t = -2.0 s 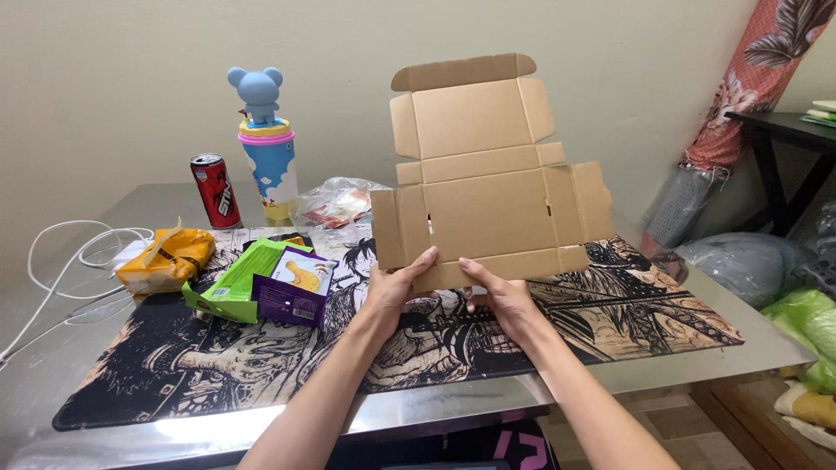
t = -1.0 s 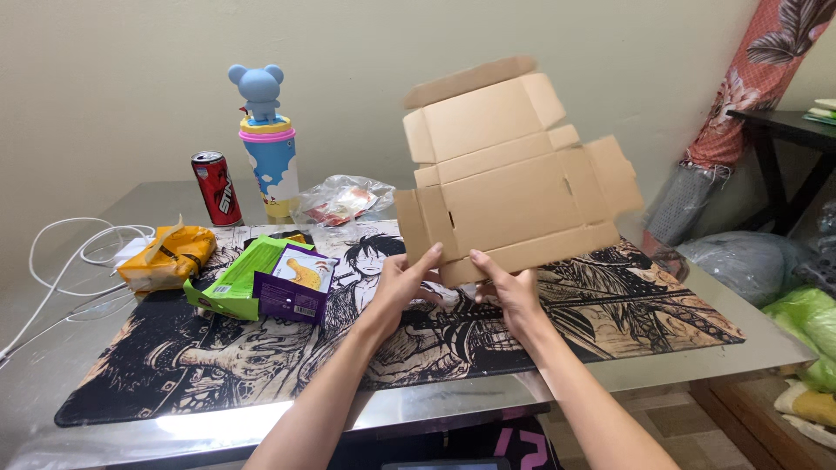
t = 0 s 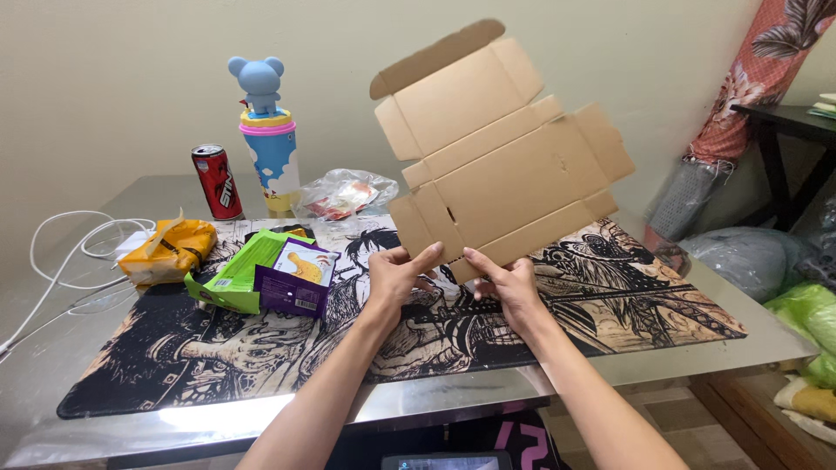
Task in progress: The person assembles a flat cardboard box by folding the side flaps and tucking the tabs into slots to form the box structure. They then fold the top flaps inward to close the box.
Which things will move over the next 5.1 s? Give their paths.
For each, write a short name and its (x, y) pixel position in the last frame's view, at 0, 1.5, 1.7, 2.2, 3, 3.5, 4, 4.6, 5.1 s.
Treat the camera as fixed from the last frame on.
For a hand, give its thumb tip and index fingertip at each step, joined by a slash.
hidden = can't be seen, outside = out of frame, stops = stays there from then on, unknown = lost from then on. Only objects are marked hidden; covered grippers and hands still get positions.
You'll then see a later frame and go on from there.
flat brown cardboard box blank: (490, 154) (482, 172) (476, 175) (488, 157) (470, 152) (465, 154) (461, 158) (432, 166) (418, 175)
left hand: (442, 251)/(434, 254) (442, 250)/(432, 245) (450, 257)/(440, 250) (433, 243)/(426, 239) (438, 243)/(430, 240) (437, 244)/(430, 241) (429, 239)/(424, 238) (435, 241)/(425, 249) (447, 246)/(419, 239)
right hand: (462, 258)/(471, 257) (470, 250)/(489, 245) (476, 247)/(496, 248) (472, 253)/(485, 240) (481, 244)/(487, 244) (487, 240)/(493, 240) (489, 239)/(497, 238) (479, 247)/(488, 238) (469, 255)/(477, 247)

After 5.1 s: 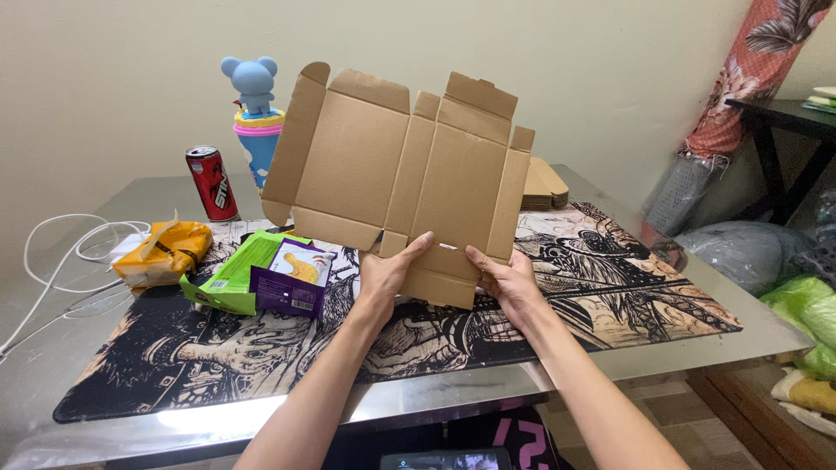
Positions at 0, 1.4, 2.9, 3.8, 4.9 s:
flat brown cardboard box blank: (411, 174) (419, 168) (396, 165) (414, 168) (418, 164)
left hand: (442, 244)/(414, 238) (440, 239)/(425, 234) (434, 238)/(417, 228) (411, 226)/(402, 225) (408, 226)/(397, 226)

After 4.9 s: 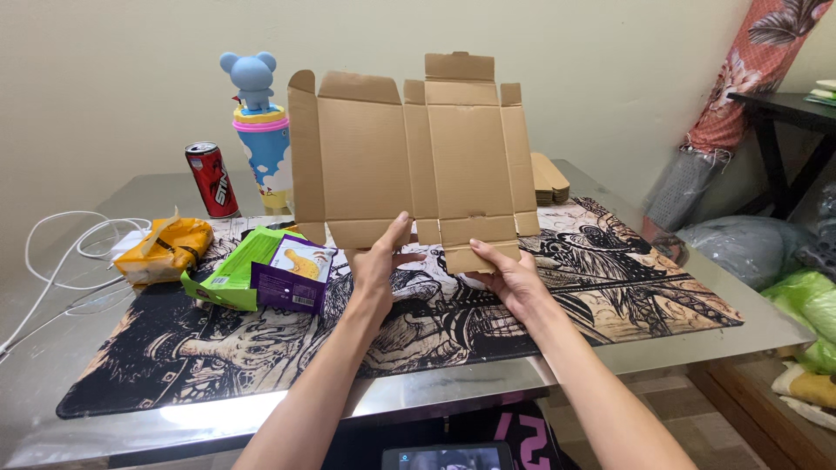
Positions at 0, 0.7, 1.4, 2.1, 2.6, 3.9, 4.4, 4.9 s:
flat brown cardboard box blank: (419, 159) (423, 164) (444, 167) (464, 174) (481, 167) (470, 174) (472, 169) (487, 162)
left hand: (409, 221)/(398, 221) (424, 229)/(420, 225) (443, 238)/(448, 236) (476, 259)/(468, 250) (487, 272)/(484, 261) (448, 259)/(440, 216) (442, 255)/(446, 223) (327, 93)/outside
right hand: (471, 249)/(481, 245) (489, 239)/(499, 246) (490, 237)/(496, 236) (516, 228)/(519, 231) (513, 228)/(517, 227) (509, 231)/(520, 226) (516, 228)/(522, 226) (524, 232)/(530, 227)

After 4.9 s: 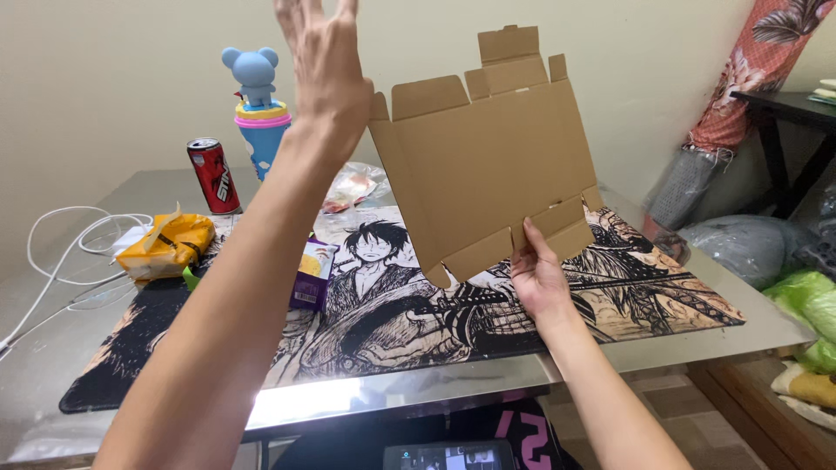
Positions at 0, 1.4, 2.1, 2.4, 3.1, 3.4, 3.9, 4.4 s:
flat brown cardboard box blank: (491, 161) (490, 159) (498, 174) (494, 172) (491, 174) (485, 179) (480, 174) (479, 168)
left hand: (332, 90)/outside (456, 249)/(443, 249) (372, 219)/(382, 228) (379, 213)/(396, 224) (464, 267)/(451, 261) (465, 277)/(456, 268) (463, 272)/(448, 261) (455, 260)/(435, 252)
right hand: (527, 231)/(534, 226) (520, 222)/(522, 214) (529, 227)/(533, 223) (524, 229)/(531, 225) (520, 225)/(533, 228) (518, 227)/(530, 231) (501, 232)/(509, 229) (488, 234)/(496, 227)

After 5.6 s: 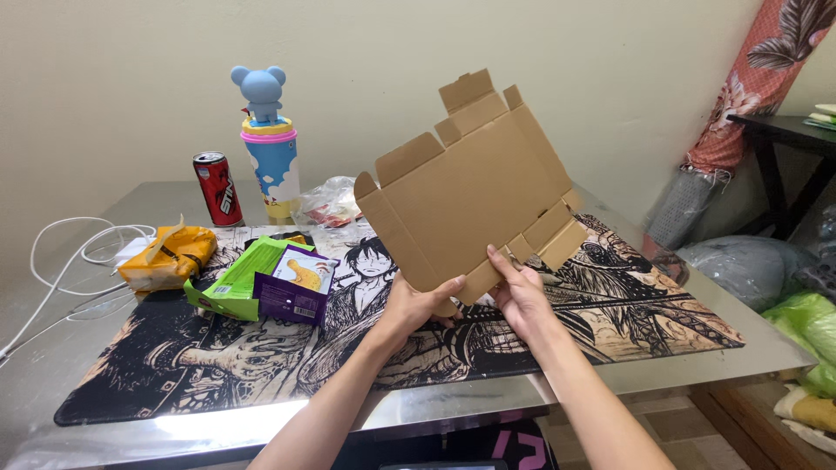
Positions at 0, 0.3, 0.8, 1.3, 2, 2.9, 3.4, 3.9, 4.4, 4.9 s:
flat brown cardboard box blank: (475, 189) (482, 183) (476, 180) (478, 182) (486, 184) (462, 163) (449, 163) (458, 154) (448, 159) (435, 155)
left hand: (465, 285)/(452, 278) (463, 286)/(452, 276) (465, 284)/(454, 276) (464, 279)/(454, 281) (445, 262)/(441, 276) (453, 270)/(430, 261) (439, 266)/(418, 258) (437, 260)/(415, 255) (428, 259)/(409, 254) (426, 256)/(406, 253)
right hand: (486, 251)/(486, 252) (488, 249)/(489, 251) (471, 260)/(472, 251) (465, 266)/(469, 254) (469, 259)/(478, 249) (475, 255)/(480, 253) (454, 279)/(462, 263) (462, 275)/(474, 258) (453, 283)/(460, 269) (456, 275)/(462, 271)

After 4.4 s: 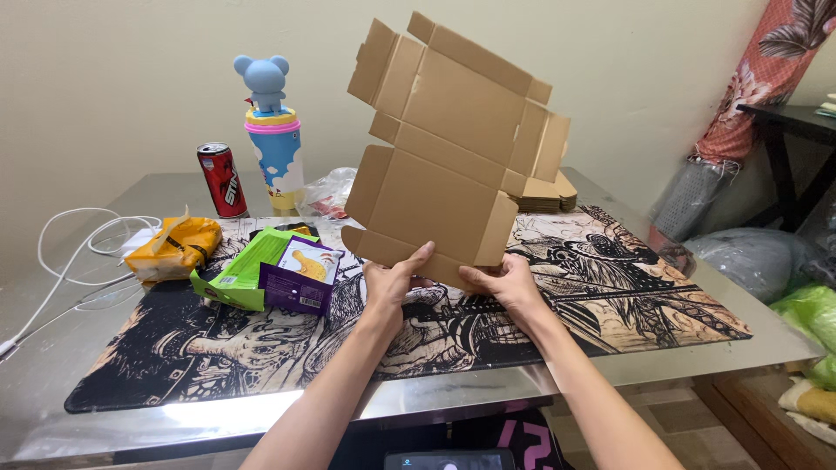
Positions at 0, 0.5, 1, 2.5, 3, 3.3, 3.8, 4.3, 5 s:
flat brown cardboard box blank: (453, 149) (440, 145) (442, 141) (444, 145) (468, 136) (459, 139) (455, 146) (468, 153) (480, 138)
left hand: (433, 250)/(414, 245) (431, 246)/(411, 244) (434, 246)/(411, 241) (444, 250)/(420, 242) (447, 255)/(432, 250) (448, 256)/(432, 251) (447, 251)/(433, 253) (426, 233)/(452, 253) (433, 246)/(434, 248)
right hand: (458, 274)/(465, 260) (461, 266)/(467, 262) (463, 263)/(470, 261) (477, 249)/(484, 242) (515, 236)/(520, 240) (517, 232)/(519, 238) (522, 232)/(520, 243) (533, 230)/(530, 239) (535, 231)/(533, 243)

